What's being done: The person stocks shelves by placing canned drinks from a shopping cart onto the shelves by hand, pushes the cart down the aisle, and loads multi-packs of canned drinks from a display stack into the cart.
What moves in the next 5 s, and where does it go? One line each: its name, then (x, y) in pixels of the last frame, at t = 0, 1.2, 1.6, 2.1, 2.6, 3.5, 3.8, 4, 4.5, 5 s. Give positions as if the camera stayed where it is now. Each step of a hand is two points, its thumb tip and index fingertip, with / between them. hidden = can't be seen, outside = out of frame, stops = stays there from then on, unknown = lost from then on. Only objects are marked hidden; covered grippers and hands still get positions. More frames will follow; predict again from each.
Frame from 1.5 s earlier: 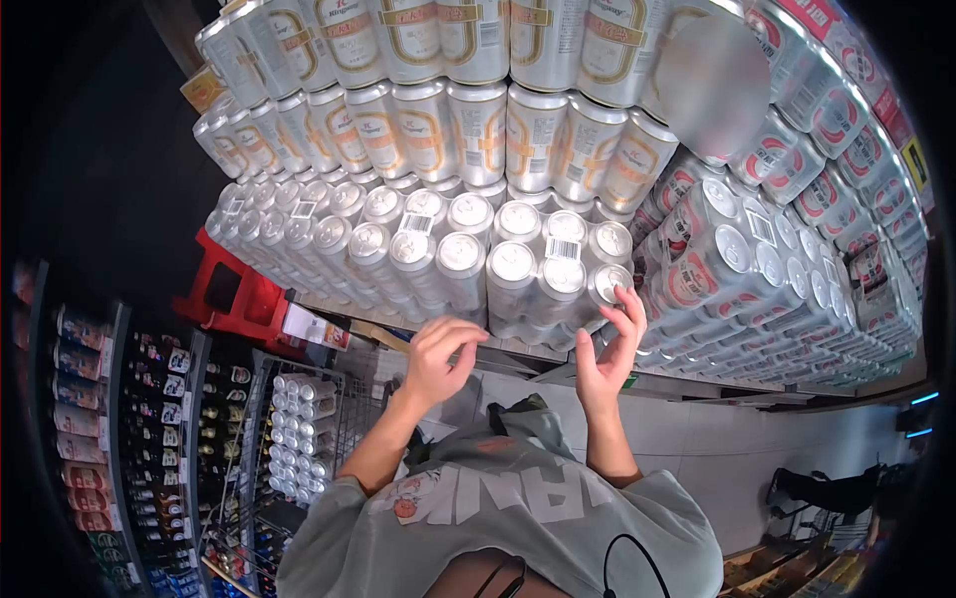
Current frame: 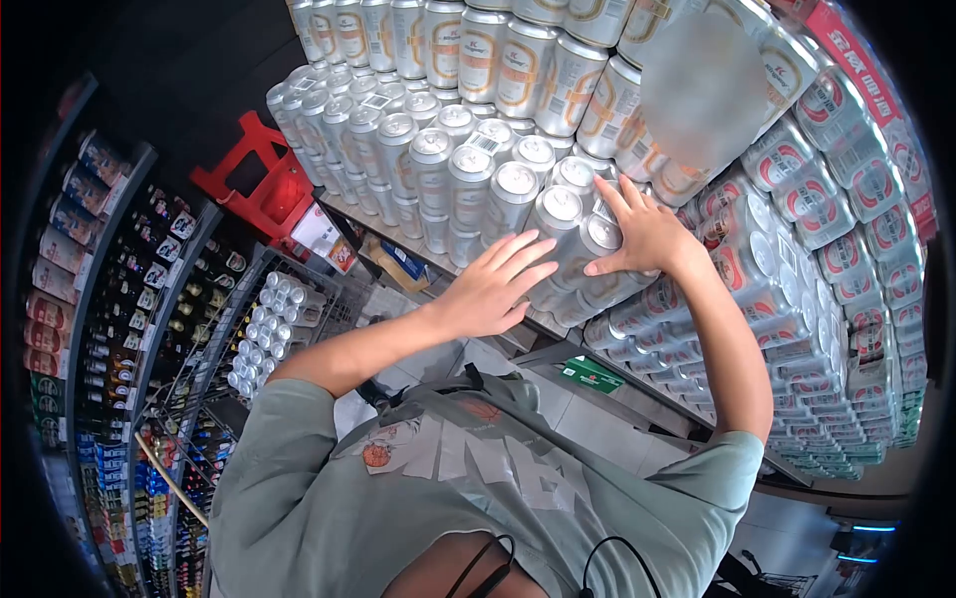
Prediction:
six-pack of silver beer cans: (602, 230) (597, 240) (598, 240) (593, 244) (595, 238) (339, 331) (264, 329) (252, 338) (291, 343) (307, 340)
left hand: (523, 302)/(550, 262) (393, 383)/(395, 383) (383, 410)/(384, 411) (382, 410)/(383, 412) (393, 395)/(394, 396) (368, 400)/(372, 398) (277, 417)/(279, 413) (218, 435)/(215, 431) (216, 454)/(198, 459) (217, 454)/(216, 455)
right hand: (594, 277)/(600, 175) (605, 272)/(578, 169) (598, 267)/(578, 172) (592, 274)/(571, 171) (598, 274)/(575, 182) (354, 347)/(297, 308) (275, 328)/(232, 326) (263, 338)/(226, 346) (299, 349)/(267, 361) (305, 345)/(283, 351)

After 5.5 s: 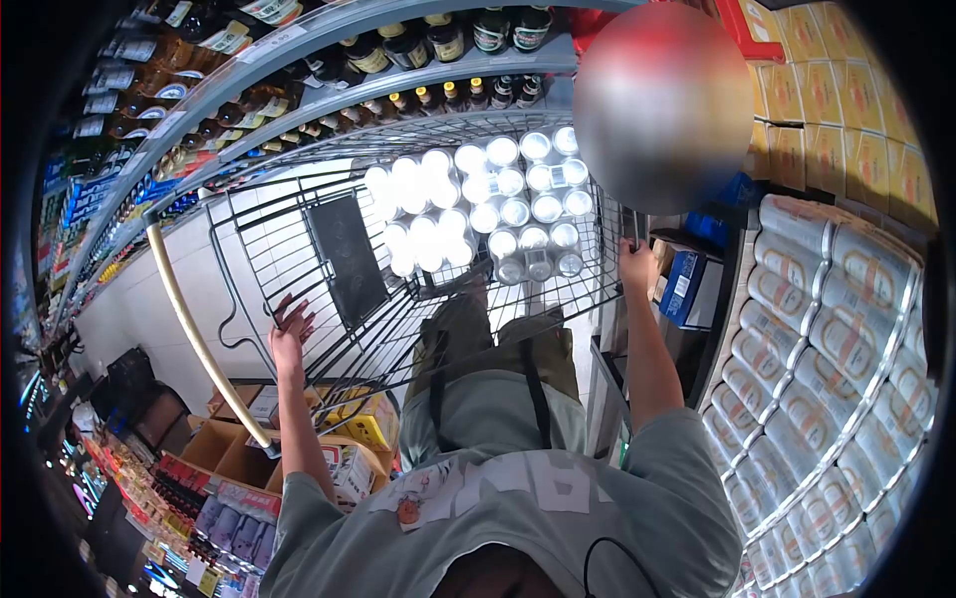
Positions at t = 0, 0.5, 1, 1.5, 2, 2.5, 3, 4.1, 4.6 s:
six-pack of silver beer cans: (783, 445) (783, 445) (783, 445) (783, 445) (782, 458) (778, 469) (765, 472) (662, 481) (498, 352)
left hand: (297, 316)/(291, 295) (289, 307)/(279, 300) (664, 460)/(683, 444) (668, 498)/(685, 489) (568, 449)/(569, 436) (730, 493)/(741, 479) (782, 507)/(790, 476) (630, 504)/(625, 499) (449, 394)/(433, 401)
right hand: (622, 242)/(631, 243) (625, 295)/(642, 278) (666, 478)/(656, 478) (745, 533)/(743, 524) (764, 521)/(763, 513) (757, 523)/(759, 520) (734, 532)/(743, 537) (675, 526)/(689, 526) (559, 377)/(572, 356)

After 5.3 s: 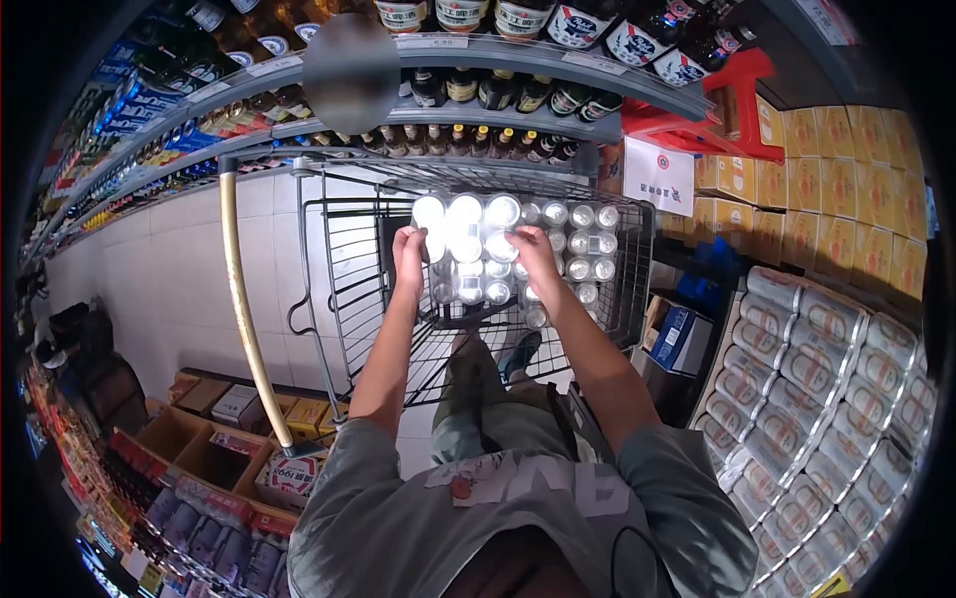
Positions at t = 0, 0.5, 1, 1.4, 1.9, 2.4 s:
six-pack of silver beer cans: (819, 408) (819, 408) (819, 408) (796, 432) (795, 436) (774, 446)
left hand: (422, 230)/(416, 232) (441, 276)/(422, 270) (739, 382)/(742, 377) (823, 421)/(817, 395) (813, 424)/(815, 402) (779, 423)/(776, 412)
right hand: (505, 235)/(514, 228) (574, 348)/(575, 337) (769, 490)/(770, 481) (790, 473)/(788, 467) (778, 481)/(781, 479) (769, 499)/(777, 496)

